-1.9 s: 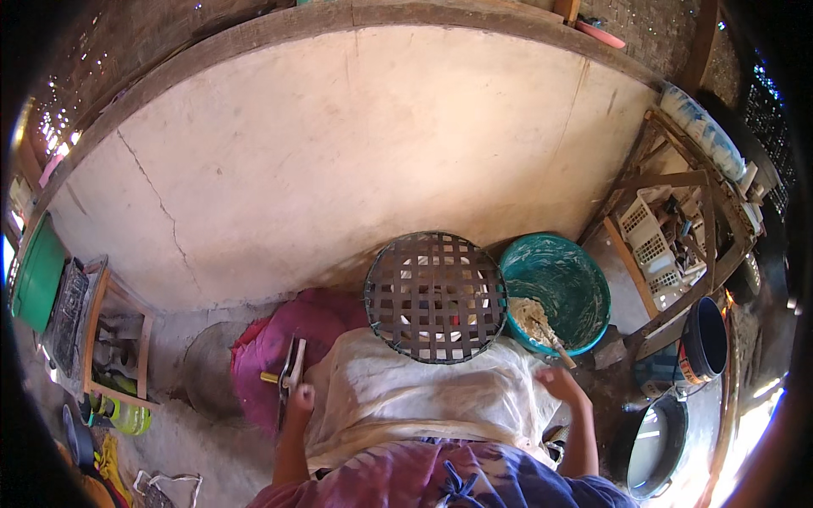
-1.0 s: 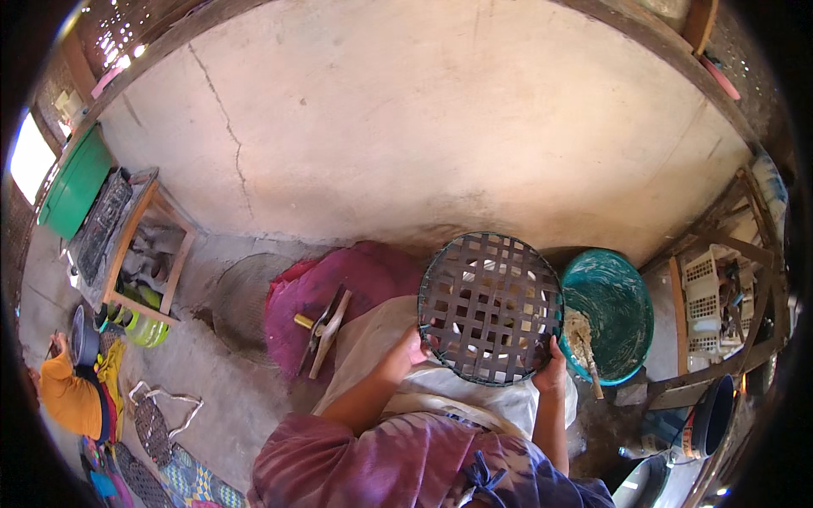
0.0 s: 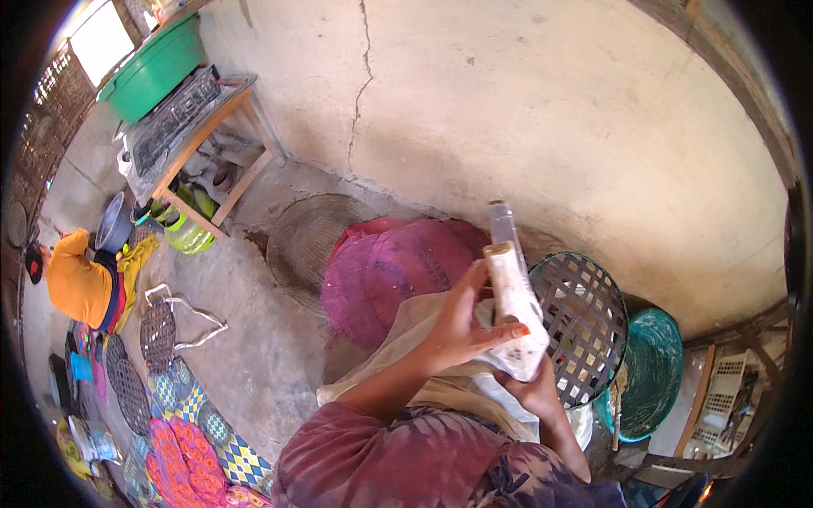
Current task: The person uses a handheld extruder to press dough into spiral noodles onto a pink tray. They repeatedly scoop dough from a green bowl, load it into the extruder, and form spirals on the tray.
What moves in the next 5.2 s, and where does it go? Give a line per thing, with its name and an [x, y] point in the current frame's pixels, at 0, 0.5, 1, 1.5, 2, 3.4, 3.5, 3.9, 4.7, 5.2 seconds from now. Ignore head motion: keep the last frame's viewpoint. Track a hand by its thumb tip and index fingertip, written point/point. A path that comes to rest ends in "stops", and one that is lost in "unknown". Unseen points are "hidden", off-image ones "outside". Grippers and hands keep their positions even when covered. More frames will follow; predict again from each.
brass extruder barrel with dark wooden handles: [511, 260] [714, 380] [712, 412] [716, 391] [717, 386] [696, 453] [696, 447] [683, 403] [606, 384] [625, 396]
pale wooden extruder plunger: [518, 317] [714, 402] [710, 433] [717, 405] [720, 393] [704, 474] [705, 466] [706, 421] [624, 372] [644, 386]
round pink sheet with dark print: [387, 279] [388, 272] [388, 271] [364, 277] [371, 285] stops
round pink sheet with red streak: [445, 241] [445, 241] [445, 241] [445, 241] [453, 255] [589, 327] [574, 337] [592, 346] stops
left hand: [519, 328]/[505, 267] [375, 282]/[358, 277] [355, 285]/[342, 281] [429, 267]/[431, 255] [509, 276]/[516, 273] [556, 248]/[546, 247] [547, 262]/[538, 260] [602, 281]/[597, 241] [530, 231]/[543, 257] [548, 241]/[556, 269]
right hand: [494, 380]/[514, 335] [657, 430]/[669, 416] [652, 449]/[660, 436] [657, 436]/[665, 425] [654, 436]/[659, 430] [624, 470]/[628, 461] [626, 466]/[628, 459] [617, 455]/[611, 441] [604, 364]/[577, 399] [610, 376]/[587, 418]

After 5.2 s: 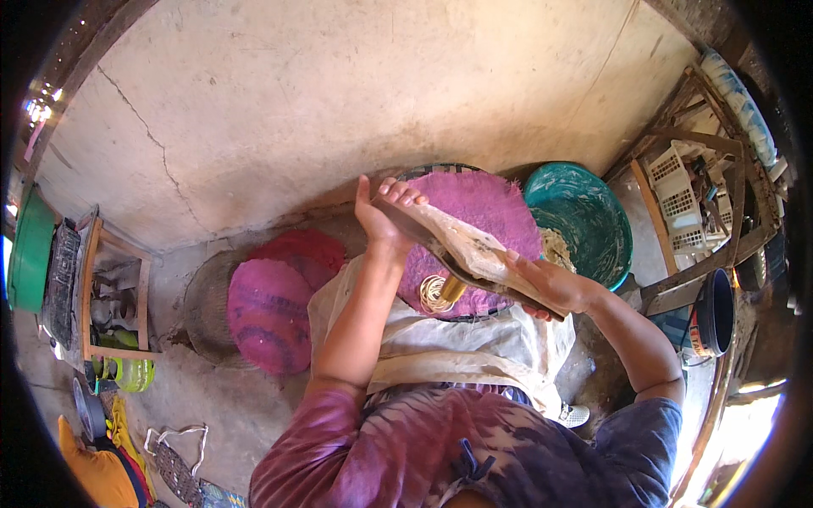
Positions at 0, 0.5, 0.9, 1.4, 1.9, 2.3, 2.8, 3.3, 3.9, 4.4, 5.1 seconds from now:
brass extruder barrel with dark wooden handles: [456, 277] [466, 268] [464, 258] [471, 244] [414, 251] [411, 239] [425, 238] [420, 235] [435, 232] [434, 284] [439, 183]
pale wooden extruder plunger: [473, 250] [486, 247] [485, 241] [499, 229] [424, 227] [416, 213] [434, 216] [437, 218] [462, 220] [481, 315] [609, 217]
left hand: [360, 175]/[380, 195] [443, 242]/[450, 250] [441, 246]/[443, 260] [428, 302]/[415, 265] [313, 172]/[340, 183] [301, 171]/[326, 184] [323, 164]/[356, 165] [407, 231]/[412, 229] [403, 266]/[388, 232] [498, 317]/[498, 308] [469, 207]/[470, 193]
right hand: [509, 254]/[522, 306] [526, 261]/[517, 303] [523, 258]/[511, 294] [532, 252]/[515, 282] [448, 220]/[465, 266] [445, 206]/[474, 249] [467, 220]/[483, 254] [474, 224]/[478, 251] [492, 228]/[490, 245] [497, 255]/[480, 263] [677, 172]/[670, 172]

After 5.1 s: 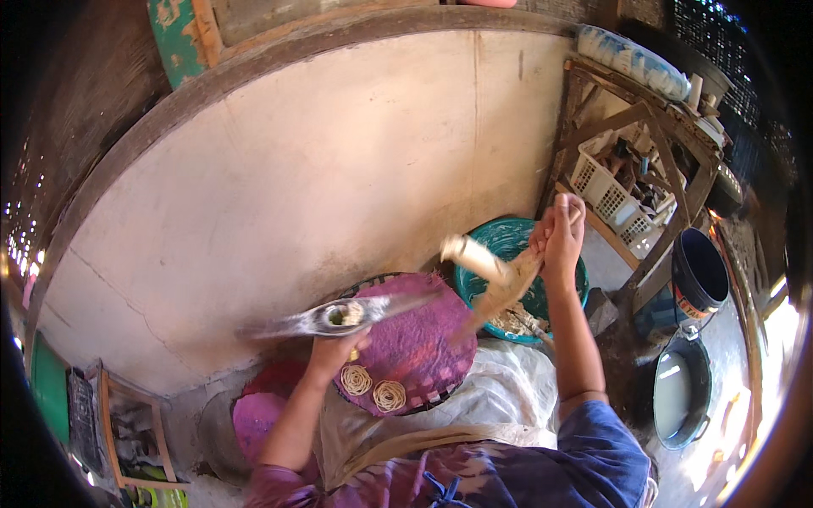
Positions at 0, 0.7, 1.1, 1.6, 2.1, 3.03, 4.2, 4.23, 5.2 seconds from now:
brass extruder barrel with dark wooden handles: [343, 315] [381, 339] [430, 387] [455, 356] [438, 344] [181, 360] [189, 404] [187, 408] [186, 411]
pale wooden extruder plunger: [508, 279] [439, 372] [470, 375] [499, 376] [491, 375] [244, 404] [246, 414] [246, 416] [253, 429]
wooden-handled dough spatula: [539, 333] [539, 333] [539, 333] [539, 333] [539, 333] [539, 333] [539, 333] [539, 333] [512, 310]
left hand: [373, 326]/[373, 313] [378, 355]/[379, 347] [455, 398]/[460, 374] [479, 373]/[475, 341] [469, 357]/[466, 328] [200, 355]/[178, 340] [203, 391]/[186, 386] [201, 395]/[185, 391] [198, 400]/[185, 396]
right hand: [564, 197]/[559, 200] [535, 360]/[525, 369] [561, 378]/[555, 394] [656, 418]/[655, 424] [661, 413]/[661, 417] [529, 388]/[532, 390] [358, 412]/[351, 405] [359, 411]/[353, 404] [512, 305]/[511, 296]

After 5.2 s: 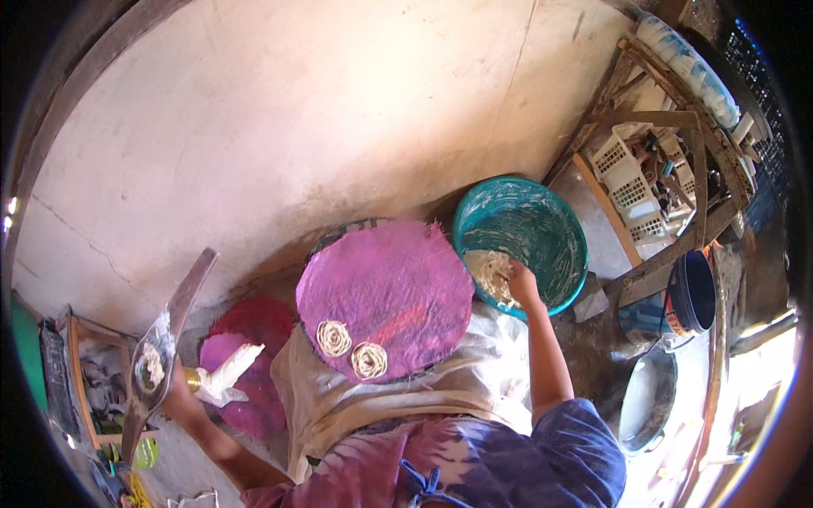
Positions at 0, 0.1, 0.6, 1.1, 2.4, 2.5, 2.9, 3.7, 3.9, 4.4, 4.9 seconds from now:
brass extruder barrel with dark wooden handles: [152, 367] [146, 356] [155, 318] [161, 317] [505, 213] [496, 206] [512, 212] [488, 182] [512, 177] [481, 163] [336, 133]
pale wooden extruder plunger: [221, 384] [217, 378] [220, 341] [213, 342] [421, 201] [412, 203] [429, 197] [393, 205] [430, 209] [381, 201] [396, 246]
wooden-handled dough spatula: [507, 277] [516, 285] [533, 280] [509, 255] [574, 233] [576, 241] [591, 230] [592, 221] [593, 170] [533, 222] [506, 291]
left hand: [164, 354]/[151, 349] [160, 348]/[144, 340] [173, 310]/[152, 298] [181, 306]/[157, 292] [515, 215]/[508, 202] [500, 206]/[493, 194] [514, 207]/[509, 197] [501, 192]/[492, 179] [524, 187]/[515, 173] [488, 172]/[486, 159] [371, 155]/[365, 140]
right hand: [507, 270]/[508, 260] [519, 283]/[522, 276] [545, 289]/[545, 290] [522, 264]/[522, 265] [575, 257]/[570, 242] [582, 267]/[578, 252] [589, 249]/[584, 232] [604, 239]/[604, 230] [581, 225]/[584, 200] [532, 249]/[524, 236] [505, 288]/[499, 281]

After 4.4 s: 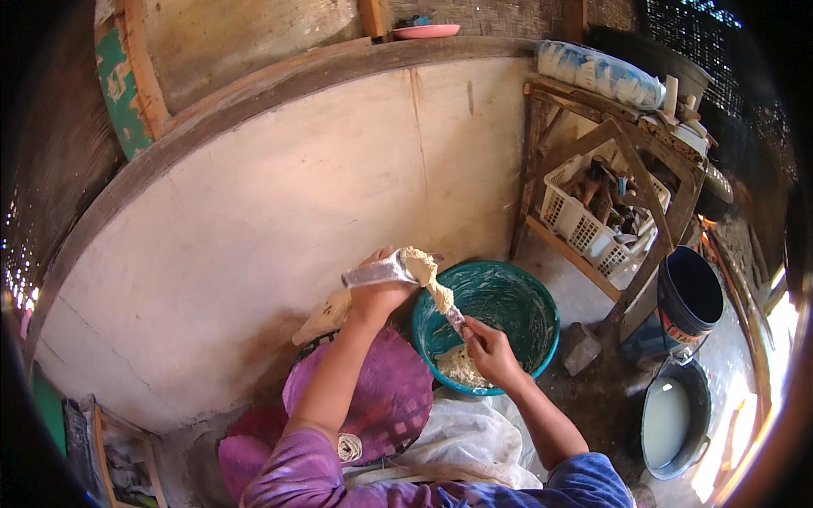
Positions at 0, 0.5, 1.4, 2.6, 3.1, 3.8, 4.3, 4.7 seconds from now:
brass extruder barrel with dark wooden handles: [403, 267] [263, 275] [286, 403] [361, 419] [361, 419] [373, 410] [340, 406] [336, 400]
pale wooden extruder plunger: [324, 317] [320, 352] [311, 380] [372, 396] [373, 398] [376, 385] [343, 385] [336, 378]
wooden-handled dough spatula: [448, 309] [464, 368] hidden hidden hidden hidden hidden [486, 406]
left hand: [412, 272]/[406, 262] [288, 288]/[284, 277] [316, 416]/[307, 399] [288, 351]/[305, 351] [283, 355]/[297, 358] [283, 353]/[290, 363] [263, 347]/[279, 352] [258, 347]/[270, 351]
right hand: [467, 330]/[462, 319] [461, 369]/[460, 364] [327, 419]/[329, 353] [403, 395]/[411, 422] [413, 397]/[420, 423] [406, 415]/[395, 414] [371, 388]/[381, 405] [358, 385]/[384, 406]

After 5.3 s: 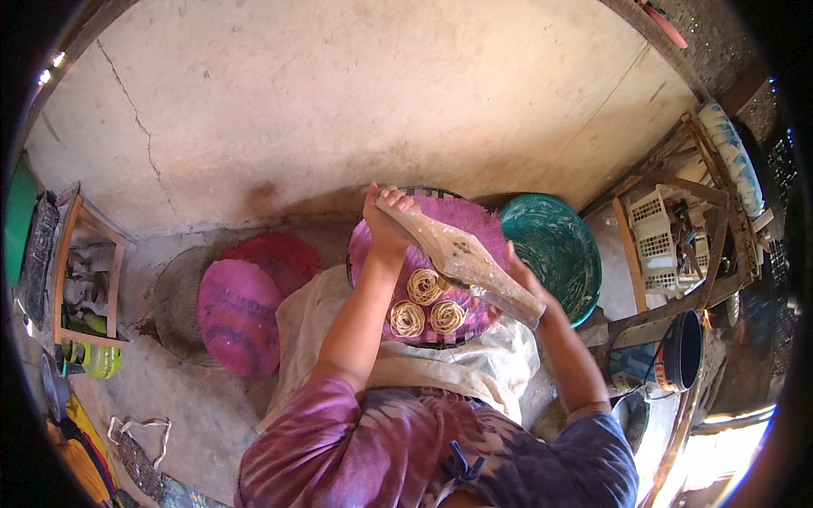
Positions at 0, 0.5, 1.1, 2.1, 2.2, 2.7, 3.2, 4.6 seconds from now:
brass extruder barrel with dark wooden handles: [452, 282] [444, 270] [463, 259] [479, 254] [475, 247] [490, 282] [496, 279] [372, 297]
pale wooden extruder plunger: [461, 255] [444, 240] [480, 238] [480, 229] [474, 221] [505, 262] [512, 261] [385, 336]
left hand: [375, 184]/[379, 199] [342, 162]/[349, 182] [394, 162]/[412, 175] [394, 173]/[399, 186] [385, 166]/[392, 181] [431, 181]/[445, 200] [437, 180]/[449, 198] [251, 192]/[267, 259]
right hand: [507, 246]/[467, 278] [461, 265]/[445, 259] [520, 239]/[513, 272] [503, 246]/[473, 260] [486, 253]/[470, 257] [539, 269]/[529, 308] [548, 274]/[546, 317] [499, 269]/[503, 251]

